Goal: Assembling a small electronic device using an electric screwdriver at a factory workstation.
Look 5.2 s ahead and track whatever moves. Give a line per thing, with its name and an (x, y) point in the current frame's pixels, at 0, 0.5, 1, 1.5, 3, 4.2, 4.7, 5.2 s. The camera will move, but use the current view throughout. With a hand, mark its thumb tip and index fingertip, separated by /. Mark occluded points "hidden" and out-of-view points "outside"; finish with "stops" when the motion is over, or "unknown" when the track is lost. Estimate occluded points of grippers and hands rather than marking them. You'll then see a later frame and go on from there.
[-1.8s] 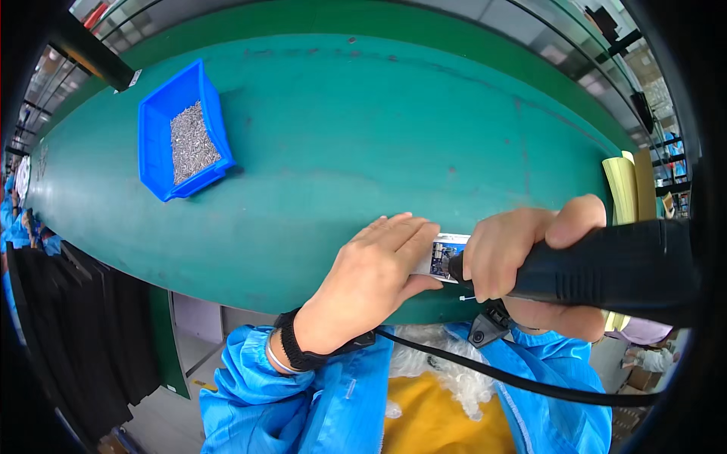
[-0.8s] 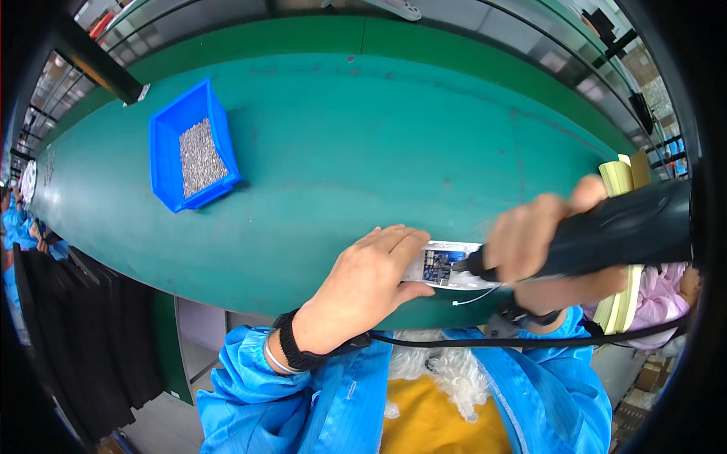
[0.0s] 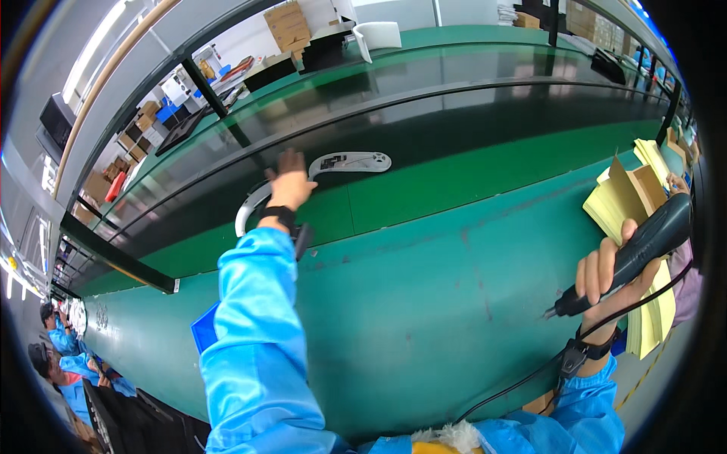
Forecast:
black electric screwdriver: (630, 257) (618, 285) (539, 388) (513, 340) (432, 333) (418, 336) (398, 343) (393, 352)
white housing with circuit board: (351, 162) (392, 211) (387, 373) stops
left hand: (312, 187)/(298, 154) (366, 235)/(363, 208) (278, 356)/(268, 341) (236, 343)/(233, 340) (242, 353)/(236, 346) (365, 389)/(360, 389) stops
right hand: (659, 259)/(626, 224) (593, 330)/(580, 279) (504, 436)/(496, 336) (458, 372)/(489, 269) (438, 380)/(398, 294) (417, 379)/(387, 302) (390, 387)/(373, 312) (387, 391)/(370, 317)

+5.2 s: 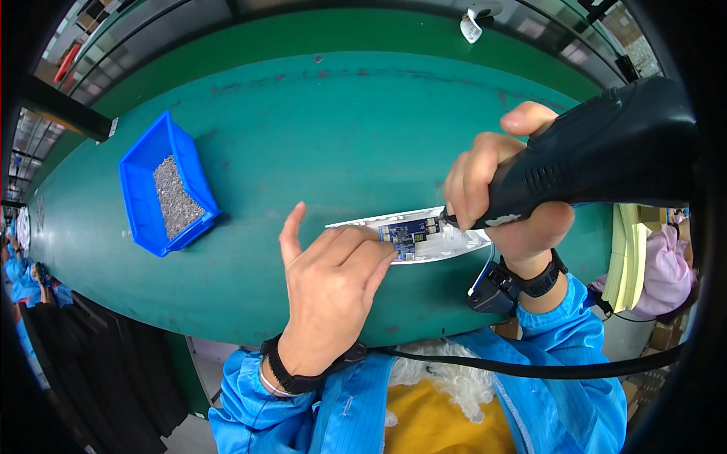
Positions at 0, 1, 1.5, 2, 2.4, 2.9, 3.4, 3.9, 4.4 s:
black electric screwdriver: (574, 159) (594, 232) (568, 187) (563, 195) (562, 210) (559, 215) (556, 201) (660, 144) (592, 113)
white housing with circuit board: (411, 237) (407, 235) (401, 238) (401, 237) (403, 235) (406, 237) (402, 237) outside hidden
left hand: (385, 255)/(384, 254) (403, 285)/(395, 271) (381, 267)/(374, 213) (377, 264)/(369, 215) (377, 264)/(369, 214) (379, 263)/(371, 216) (380, 265)/(374, 219) (338, 23)/(320, 3) (178, 92)/(174, 75)
right hand: (575, 228)/(490, 111) (607, 376)/(552, 186) (589, 302)/(463, 117) (576, 307)/(456, 128) (532, 349)/(450, 171) (530, 354)/(459, 193) (515, 342)/(438, 163) (662, 198)/(592, 91) (555, 159)/(517, 92)

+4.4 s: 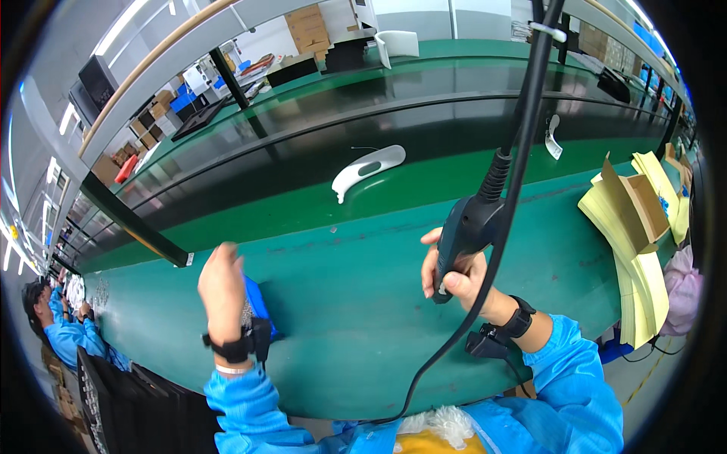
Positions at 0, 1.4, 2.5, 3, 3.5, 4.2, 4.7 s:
black electric screwdriver: (463, 238) (471, 233) (473, 233) (473, 233) (480, 232) (494, 267) (500, 281)
left hand: (239, 260)/(235, 250) (253, 306)/(250, 304) (249, 298)/(251, 300) (250, 297)/(248, 294) (243, 303)/(241, 300) (428, 342)/(424, 337) (427, 340)/(423, 336)
right hand: (443, 281)/(424, 241) (520, 187)/(515, 175) (482, 175)/(477, 173) (480, 180)/(478, 178) (527, 214)/(483, 200) (493, 268)/(457, 242) (487, 302)/(456, 264)

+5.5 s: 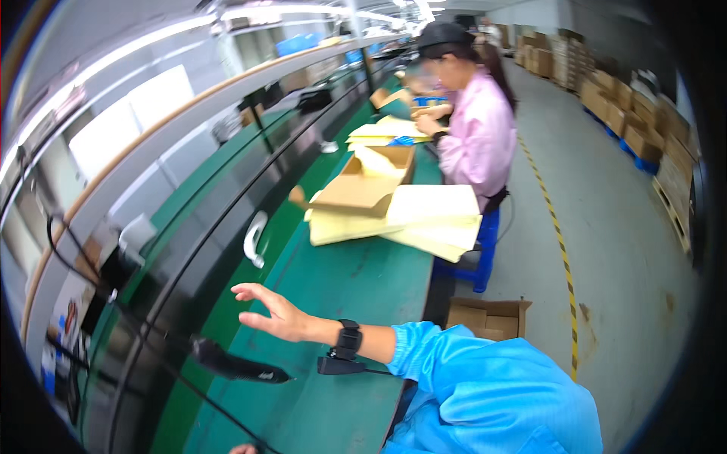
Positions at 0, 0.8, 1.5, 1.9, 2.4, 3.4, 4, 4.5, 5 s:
left hand: (251, 448)/(248, 445) (243, 438)/(225, 426) (246, 439)/(230, 427) (246, 441)/(230, 429) (248, 440)/(233, 430) (257, 447)/(243, 436) (237, 453)/(222, 444) outside/(388, 445) outside/(483, 449)
right hand: (243, 320)/(236, 291) (295, 270)/(301, 266) (294, 275)/(299, 271) (294, 271)/(297, 268) (277, 287)/(275, 264) (320, 249)/(260, 263) (283, 331)/(263, 321) outside unknown

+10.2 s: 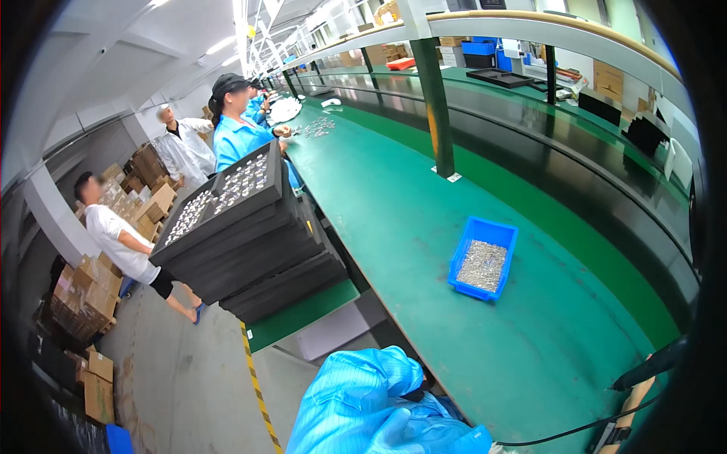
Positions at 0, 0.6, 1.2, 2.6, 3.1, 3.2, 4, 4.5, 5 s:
left hand: (448, 388)/(448, 388) (459, 401)/(466, 396) (467, 403)/(473, 401) (446, 412)/(477, 398) (486, 250)/(470, 213) (487, 250)/(472, 216) (478, 235)/(479, 225) unknown
right hand: (645, 373)/(647, 367) (649, 358)/(651, 352) (648, 365)/(653, 360) (644, 363)/(647, 356) (648, 342)/(650, 336) (648, 348)/(650, 342) (644, 374)/(645, 370) (640, 377)/(643, 371) (639, 378)/(643, 375)

